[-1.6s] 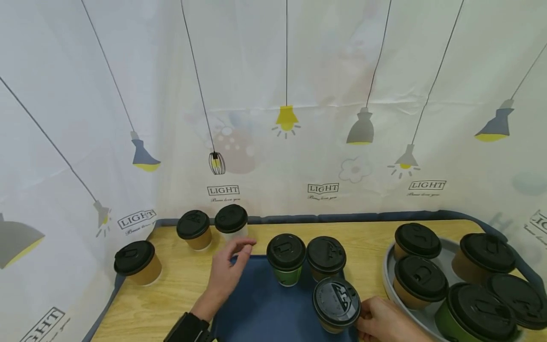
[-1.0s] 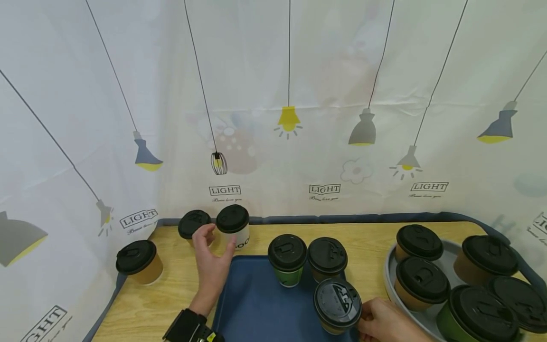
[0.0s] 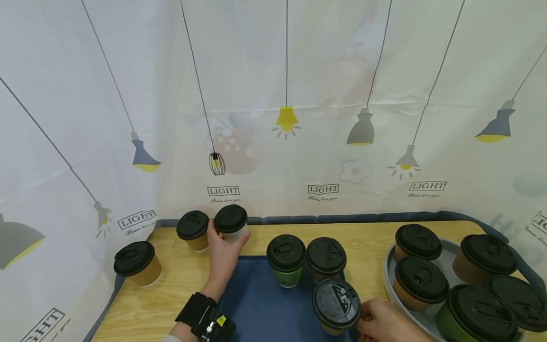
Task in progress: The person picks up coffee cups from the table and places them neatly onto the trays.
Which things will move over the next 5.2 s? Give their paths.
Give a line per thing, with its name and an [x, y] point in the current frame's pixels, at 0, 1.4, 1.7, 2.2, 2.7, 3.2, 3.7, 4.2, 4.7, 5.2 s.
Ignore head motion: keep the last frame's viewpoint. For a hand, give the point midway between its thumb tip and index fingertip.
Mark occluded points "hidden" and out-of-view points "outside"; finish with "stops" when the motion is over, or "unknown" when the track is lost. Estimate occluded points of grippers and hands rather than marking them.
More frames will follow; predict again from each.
white coffee cup with black lid: [232, 225] [237, 237] [242, 253] [246, 262] stops
left hand: [232, 221] [238, 226] [243, 239] [248, 247] [249, 248] [226, 245] [193, 242] [188, 235] [192, 227] [196, 224]

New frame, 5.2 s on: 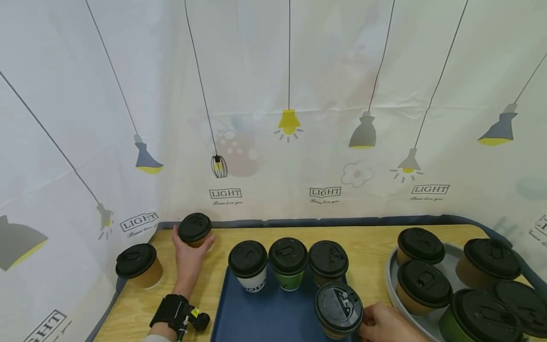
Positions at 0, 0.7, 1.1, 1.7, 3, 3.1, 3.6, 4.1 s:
brown coffee cup with black lid: [196, 232] [194, 233] [188, 235] [185, 238] [236, 266] [243, 271] [275, 296] [285, 305]
left hand: [198, 227] [199, 228] [193, 228] [192, 232] [242, 259] [250, 264] [277, 285] [287, 293]

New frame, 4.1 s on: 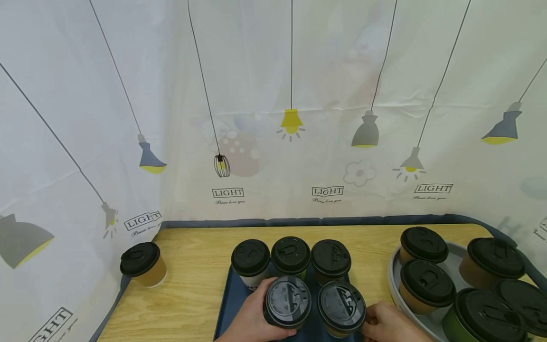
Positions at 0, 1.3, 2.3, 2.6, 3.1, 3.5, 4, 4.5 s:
left hand: [289, 292] [277, 294] [181, 265] [145, 265] [141, 267] [144, 259] [146, 252] [152, 249]

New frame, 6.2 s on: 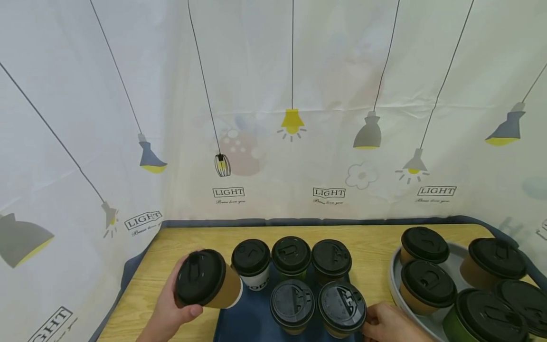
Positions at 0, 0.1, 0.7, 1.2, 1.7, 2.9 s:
brown coffee cup with black lid: hidden [210, 283] [229, 302] [240, 310] [244, 307] [248, 304]

